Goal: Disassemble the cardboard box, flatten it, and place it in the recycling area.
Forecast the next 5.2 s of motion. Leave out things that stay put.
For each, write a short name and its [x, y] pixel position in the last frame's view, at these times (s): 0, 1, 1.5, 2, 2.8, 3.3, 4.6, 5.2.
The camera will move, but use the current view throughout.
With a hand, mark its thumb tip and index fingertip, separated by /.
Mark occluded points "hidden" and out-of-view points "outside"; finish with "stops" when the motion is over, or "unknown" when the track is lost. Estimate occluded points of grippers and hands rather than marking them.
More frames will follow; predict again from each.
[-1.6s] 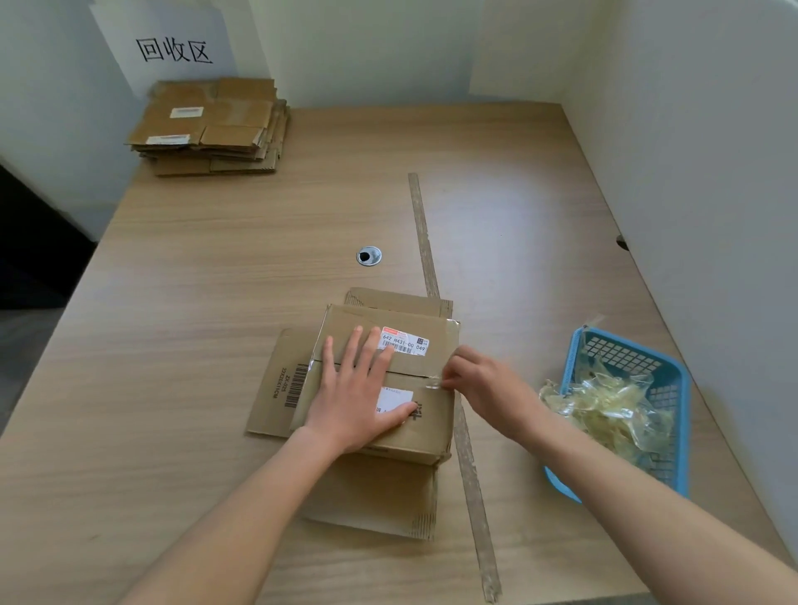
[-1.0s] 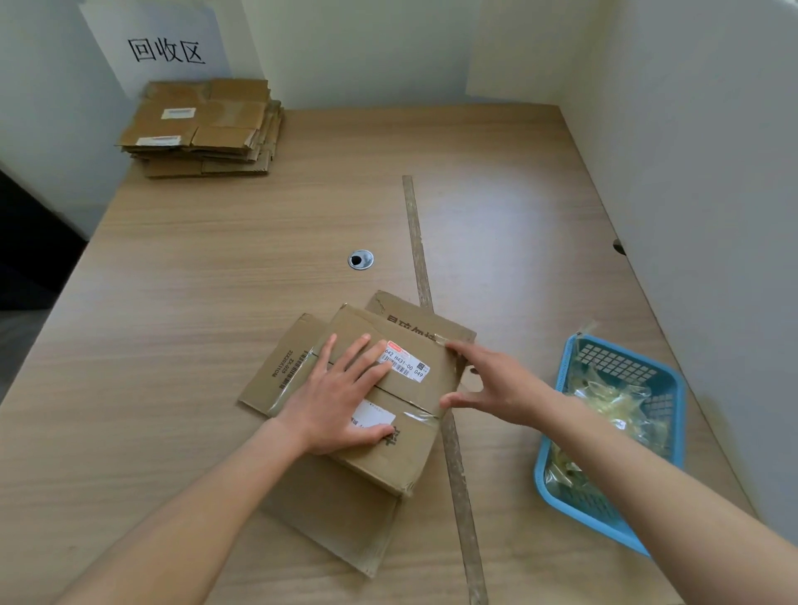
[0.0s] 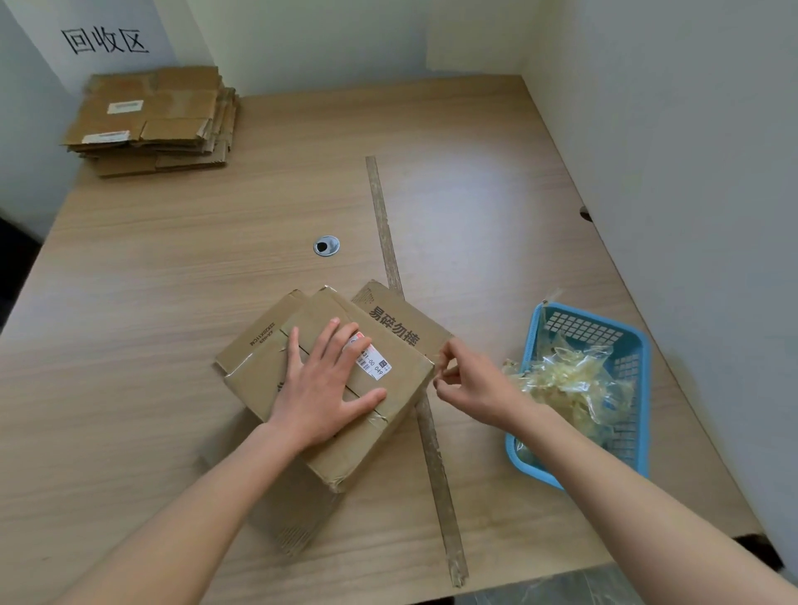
left hand: [382, 387]/[366, 339] [382, 390]/[368, 340] [382, 391]/[368, 342] [383, 389]/[368, 339] [383, 389]/[368, 338] [384, 386]/[368, 338] [388, 348]/[355, 323] [389, 349]/[355, 323]
right hand: [436, 382]/[442, 373] [457, 283]/[447, 281] [435, 378]/[426, 372] [442, 343]/[435, 347] [437, 371]/[432, 345] [421, 368]/[420, 342] [410, 394]/[420, 348] [410, 395]/[419, 349]

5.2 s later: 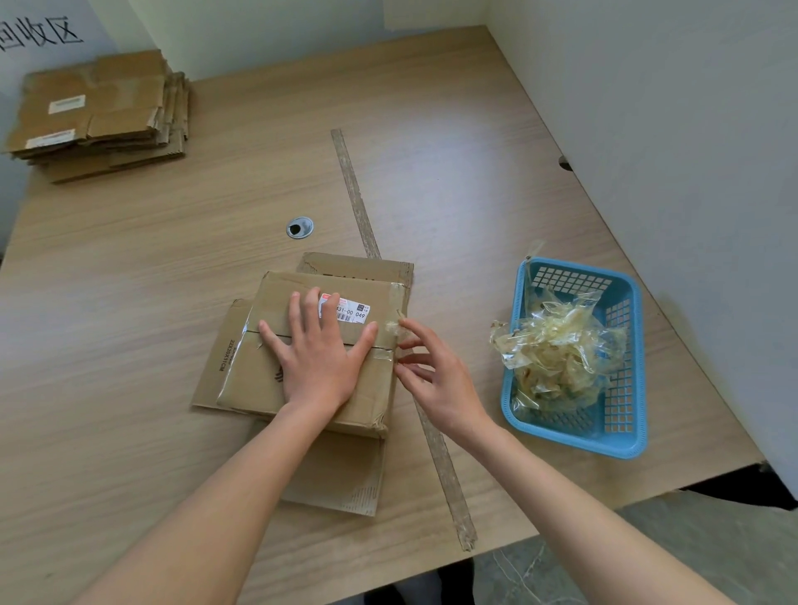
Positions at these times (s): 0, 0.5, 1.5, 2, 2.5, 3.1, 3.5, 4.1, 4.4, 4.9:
brown cardboard box with white labels: [319, 362] [316, 360] [314, 356] [319, 354] [311, 353] [305, 360] [302, 360] [306, 367] stops
strip of clear packing tape: [388, 354] [388, 354] [388, 354] [378, 350] [373, 350] [363, 357] [358, 373] [315, 431] [317, 427] [310, 439]
left hand: [371, 323]/[334, 301] [371, 325]/[334, 301] [369, 326]/[339, 302] [371, 330]/[347, 299] [379, 369]/[345, 292] [357, 370]/[346, 325] [296, 353]/[302, 339] [269, 363]/[274, 334] stops
right hand: [398, 367]/[401, 319] [388, 368]/[405, 299] [395, 356]/[397, 306] [401, 344]/[375, 339] [379, 331]/[355, 330] [349, 390]/[344, 332] [339, 396]/[339, 342] [306, 424]/[293, 435] [310, 444]/[290, 450] [314, 466]/[295, 451]

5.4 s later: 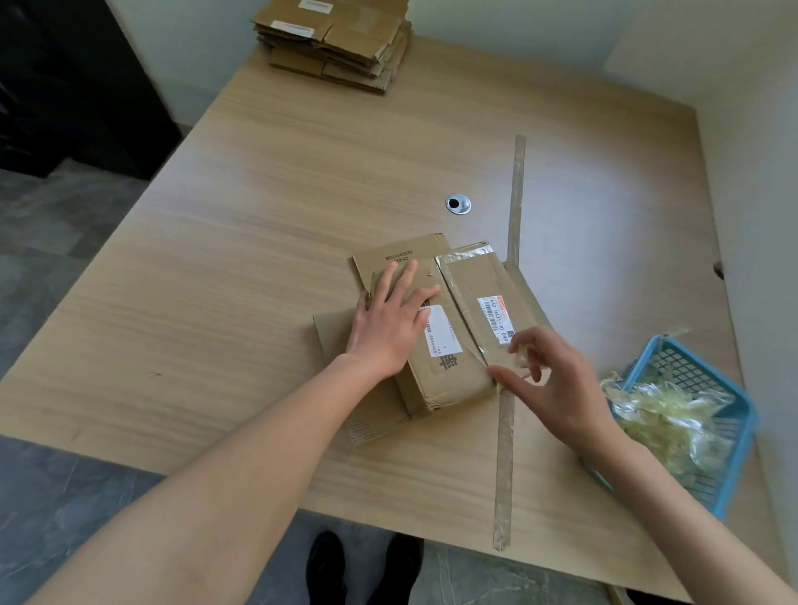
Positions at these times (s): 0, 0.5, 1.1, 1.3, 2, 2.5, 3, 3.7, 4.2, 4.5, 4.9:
brown cardboard box with white labels: [446, 332] [448, 330] [461, 312] [464, 308] [467, 305] [468, 305] [470, 303] [478, 317] [455, 307] [455, 311] [454, 314]
strip of clear packing tape: [501, 372] [493, 364] [483, 338] [483, 337] [479, 342] [485, 336] [568, 227] [491, 233] [520, 272] [576, 266] [510, 285]
left hand: [422, 306]/[433, 287] [425, 310]/[433, 288] [474, 332]/[450, 293] [489, 357]/[451, 302] [505, 358]/[455, 308] [495, 359]/[465, 311] [490, 359]/[463, 307] [447, 349]/[468, 276] [502, 335]/[457, 258] [491, 333]/[454, 261] [487, 336]/[455, 264]
right hand: [491, 373]/[513, 354] [496, 364]/[502, 368] [490, 343]/[490, 352] [491, 345]/[491, 352] [487, 346]/[480, 346] [500, 330]/[487, 337] [594, 210]/[581, 215] [485, 312]/[488, 249] [526, 279]/[542, 267] [592, 268]/[584, 240] [488, 288]/[512, 280]

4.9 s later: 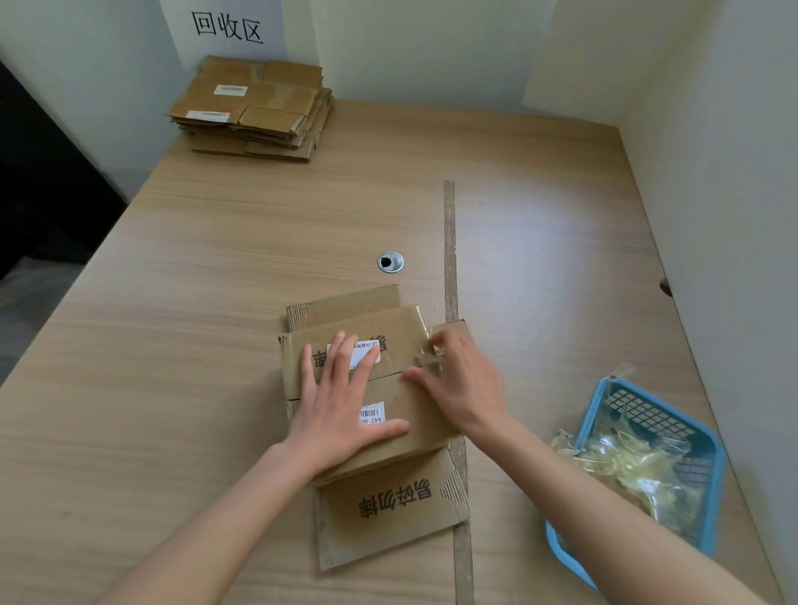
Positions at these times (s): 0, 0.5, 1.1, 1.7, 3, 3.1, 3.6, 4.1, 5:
brown cardboard box with white labels: [374, 399] [380, 399] [384, 406] [380, 406] [385, 407] [386, 408] [393, 412] stops
strip of clear packing tape: [431, 355] [460, 367] [591, 343] [462, 388] [502, 412] [535, 389] [482, 343] [490, 325] [635, 474]
left hand: [409, 421]/[373, 341] [407, 421]/[382, 342] [410, 423]/[385, 343] [410, 423]/[385, 344] [410, 430]/[399, 352] [413, 434]/[404, 353] [468, 417]/[422, 366] [464, 421]/[430, 368] [466, 422]/[433, 363]
right hand: [406, 365]/[434, 349] [449, 359]/[464, 358] [677, 302]/[669, 312] [459, 447]/[463, 444] [485, 442]/[505, 432] [518, 402]/[537, 398] [485, 346]/[493, 345] [478, 333]/[478, 333] [639, 479]/[631, 477]

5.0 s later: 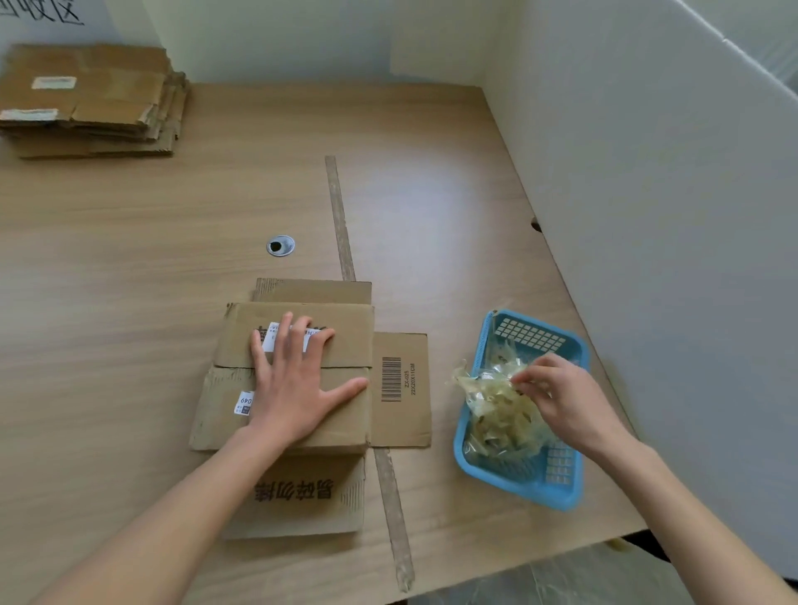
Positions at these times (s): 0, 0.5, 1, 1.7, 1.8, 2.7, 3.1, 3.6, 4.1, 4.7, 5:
brown cardboard box with white labels: [294, 384] [293, 391] [293, 392] [289, 401] [284, 406] [272, 442] [282, 439] [289, 435] [278, 383] [220, 282] [260, 397]
strip of clear packing tape: [514, 384] [510, 408] hidden hidden hidden hidden hidden hidden hidden hidden hidden
left hand: [363, 377]/[328, 331] [363, 381]/[329, 332] [358, 370]/[330, 335] [255, 359]/[232, 345] [263, 365]/[241, 347] [257, 483]/[162, 360] [284, 500]/[212, 412] [254, 418]/[204, 375] [199, 370]/[172, 333] [131, 384]/[191, 324] [221, 500]/[227, 458]
right hand: [517, 387]/[511, 387] [502, 408]/[531, 352] [490, 367]/[483, 327] [337, 382]/[345, 344] [340, 410]/[336, 351] [317, 329]/[336, 316] [312, 362]/[358, 316] [267, 409]/[364, 333] [352, 331]/[340, 323] [415, 245]/[370, 244] [378, 408]/[388, 370]

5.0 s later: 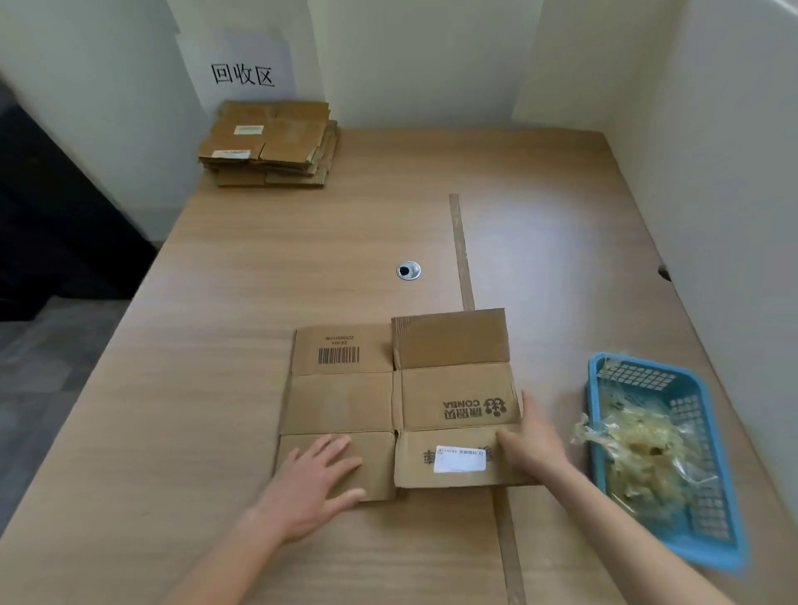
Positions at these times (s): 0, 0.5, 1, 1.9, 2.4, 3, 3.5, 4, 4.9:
brown cardboard box with white labels: [397, 404] [397, 408] [396, 405] [399, 410] [403, 418] [240, 378] outside [20, 202] [136, 96]
left hand: [368, 489]/[362, 454] [385, 397]/[361, 371] [385, 395]/[370, 361] [363, 416]/[325, 379] [341, 426]/[299, 394] [158, 388]/[120, 341] outside outside [86, 90]/[83, 61]
right hand: [502, 434]/[511, 400] [434, 384]/[443, 351] [433, 385]/[444, 350] [453, 415]/[468, 367] [468, 420]/[483, 382] [334, 350]/[342, 313] [115, 266]/[134, 223] [115, 199]/[136, 169] [196, 84]/[214, 61]

